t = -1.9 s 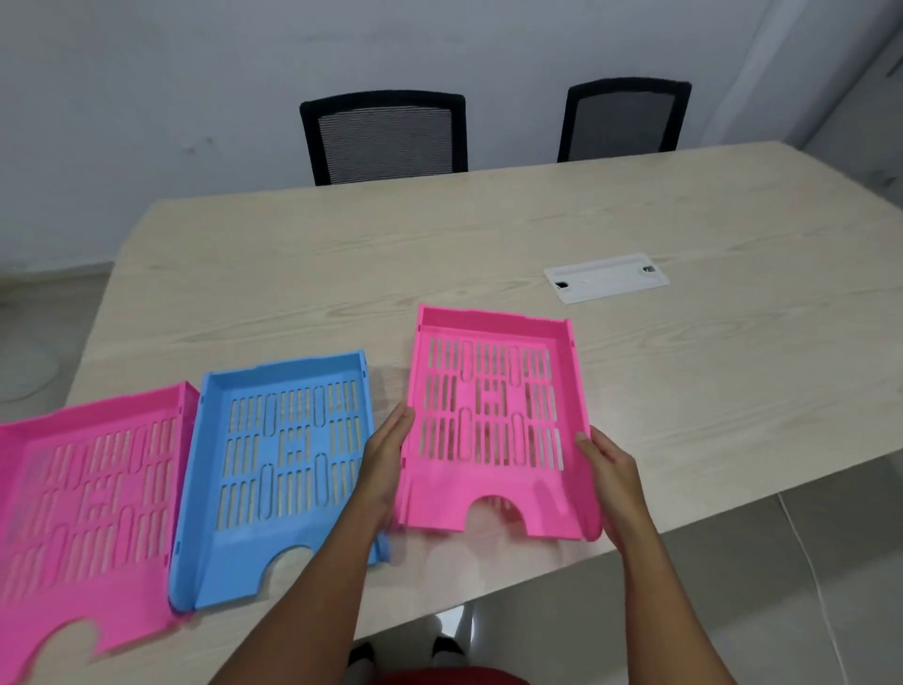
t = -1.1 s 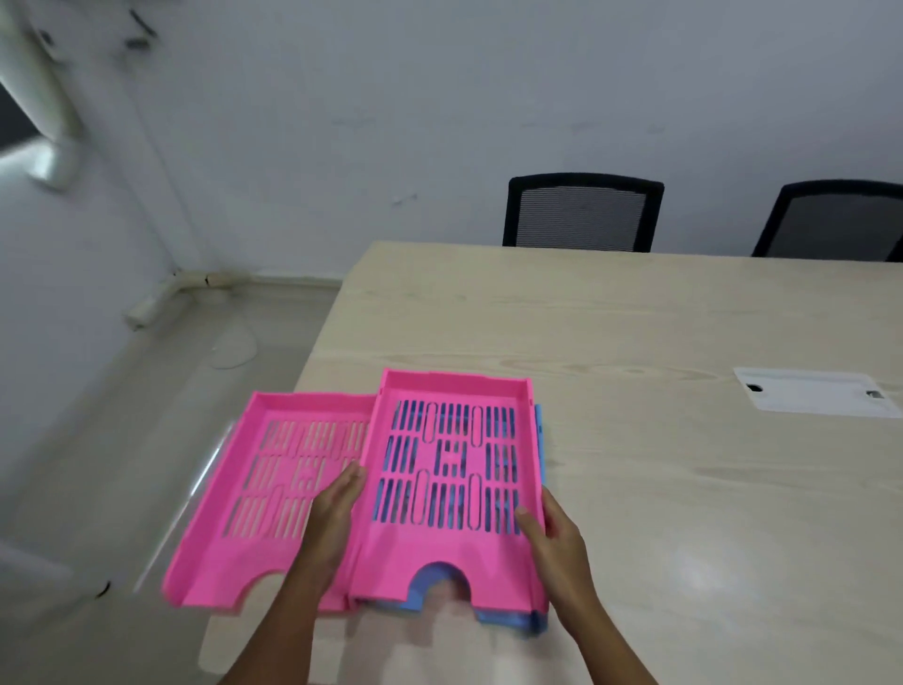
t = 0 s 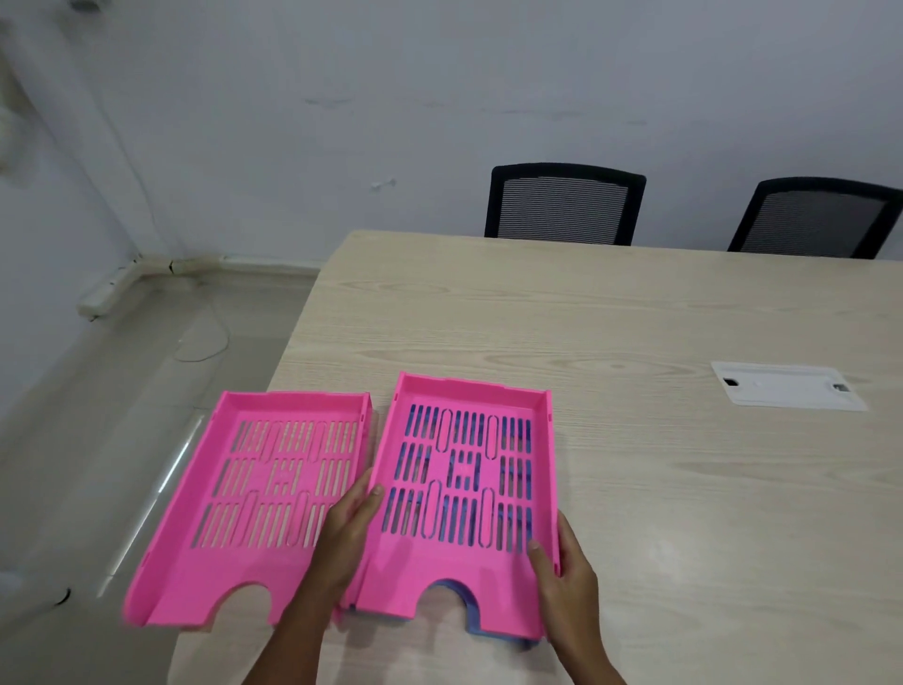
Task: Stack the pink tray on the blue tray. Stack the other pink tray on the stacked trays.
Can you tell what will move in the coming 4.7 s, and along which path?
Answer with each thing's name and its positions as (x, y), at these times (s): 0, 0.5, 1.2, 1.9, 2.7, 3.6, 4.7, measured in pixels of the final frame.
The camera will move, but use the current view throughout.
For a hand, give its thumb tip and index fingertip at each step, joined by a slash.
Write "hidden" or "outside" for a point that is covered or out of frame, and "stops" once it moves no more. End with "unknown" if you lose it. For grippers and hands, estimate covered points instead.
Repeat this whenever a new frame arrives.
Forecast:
pink plastic tray: (461, 487) (461, 492) (487, 484) (498, 484) stops
pink plastic tray: (275, 493) (275, 493) (275, 493) (275, 493) (265, 476) (494, 462) (499, 470)
left hand: (385, 485)/(377, 456) (386, 492)/(379, 466) (431, 510)/(400, 479) (260, 517)/(260, 492) (168, 517)/(161, 502) (428, 511)/(403, 491) (438, 514)/(413, 495)
right hand: (531, 545)/(549, 507) (527, 554)/(542, 517) (603, 510)/(613, 486) (409, 485)/(409, 457) (313, 491)/(319, 466) (609, 487)/(602, 464) (610, 492)/(595, 473)

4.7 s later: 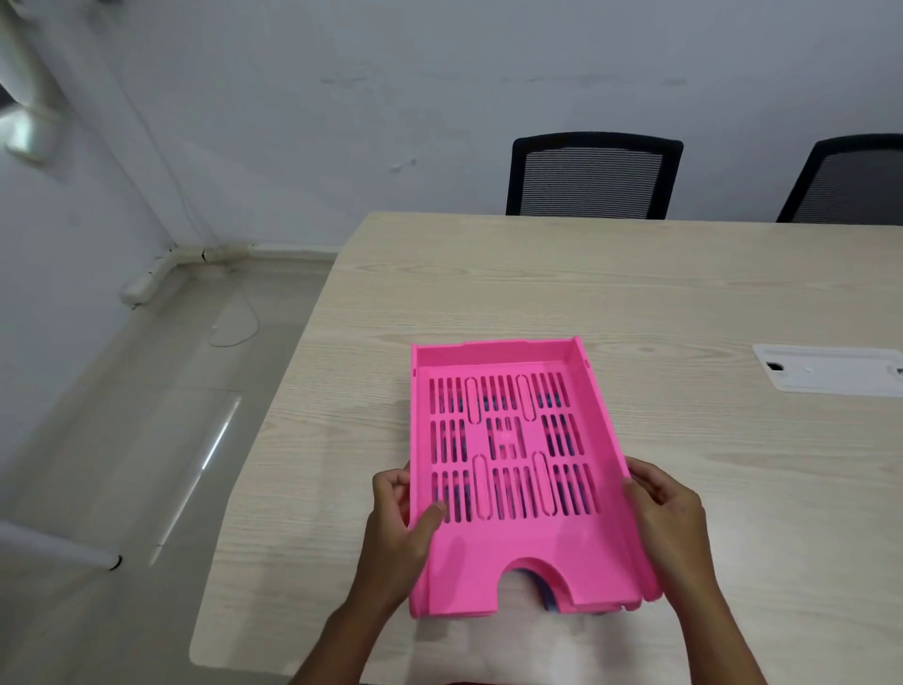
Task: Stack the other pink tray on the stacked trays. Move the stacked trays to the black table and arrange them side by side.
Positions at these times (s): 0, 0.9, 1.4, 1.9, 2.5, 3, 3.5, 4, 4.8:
pink plastic tray: (511, 458) (511, 458) (379, 462) outside outside outside outside outside outside
left hand: (443, 503)/(418, 483) (436, 448)/(439, 444) (279, 488)/(305, 480) outside outside outside outside outside outside
right hand: (629, 484)/(614, 463) (605, 447)/(582, 452) (450, 432)/(436, 446) (9, 535)/(30, 555) outside outside outside outside outside

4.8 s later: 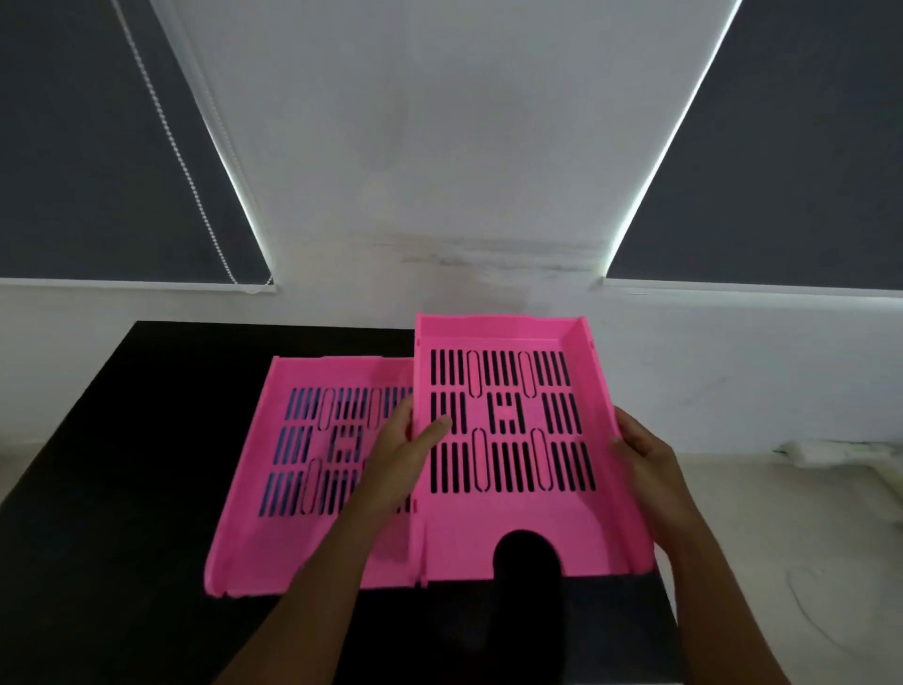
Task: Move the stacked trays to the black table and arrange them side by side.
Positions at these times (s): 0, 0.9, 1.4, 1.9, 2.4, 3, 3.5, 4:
pink plastic tray: (339, 459) (339, 459) (339, 459) (339, 459) (332, 443) (153, 446) (156, 462) (163, 461)
pink plastic tray: (509, 431) (535, 471) stops
left hand: (446, 410)/(427, 384) (508, 449)/(503, 451) (500, 431)/(489, 409) (306, 419)/(303, 391) (236, 437)/(239, 416) (26, 436)/(34, 421) (38, 450)/(49, 438) (64, 449)/(59, 432)
right hand: (602, 429)/(591, 399) (628, 466)/(609, 451) (621, 430)/(608, 417) (451, 442)/(458, 420) (397, 444)/(388, 426) (199, 456)/(198, 428) (177, 470)/(199, 439) (204, 459)/(199, 438)

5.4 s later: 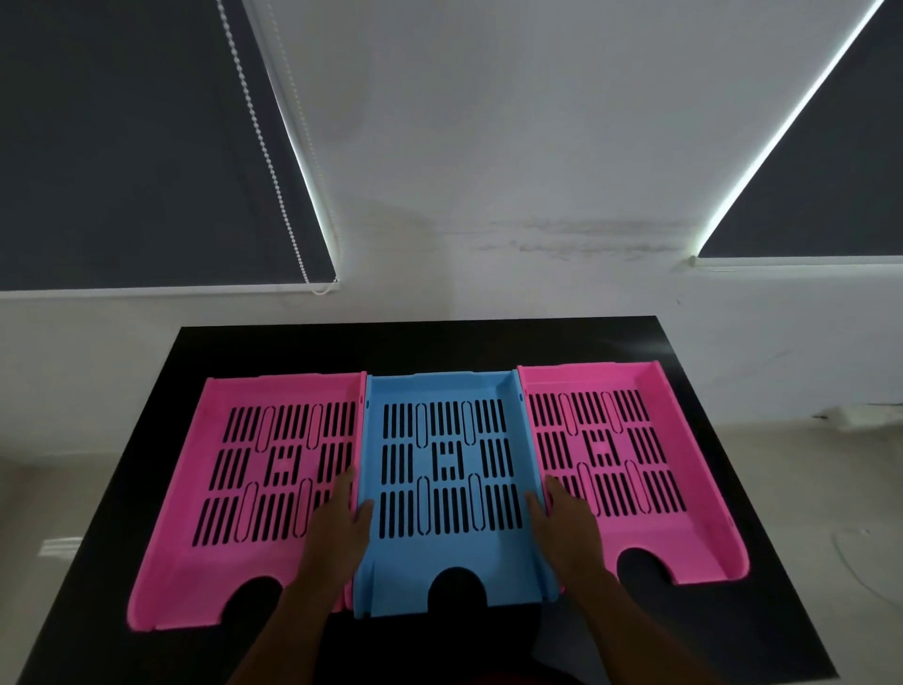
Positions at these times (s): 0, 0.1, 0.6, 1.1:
pink plastic tray: (278, 479) (279, 478) (281, 476) (294, 433)
blue plastic tray: (450, 476) (450, 475) (450, 467) (451, 430)
pink plastic tray: (607, 460) (607, 462) (607, 454) (603, 426)
left hand: (368, 501)/(351, 469) (369, 500)/(353, 473) (371, 495)/(358, 473) (375, 448)/(363, 430)
right hand: (529, 494)/(533, 500) (530, 491)/(534, 504) (532, 480)/(535, 497) (529, 443)/(532, 457)

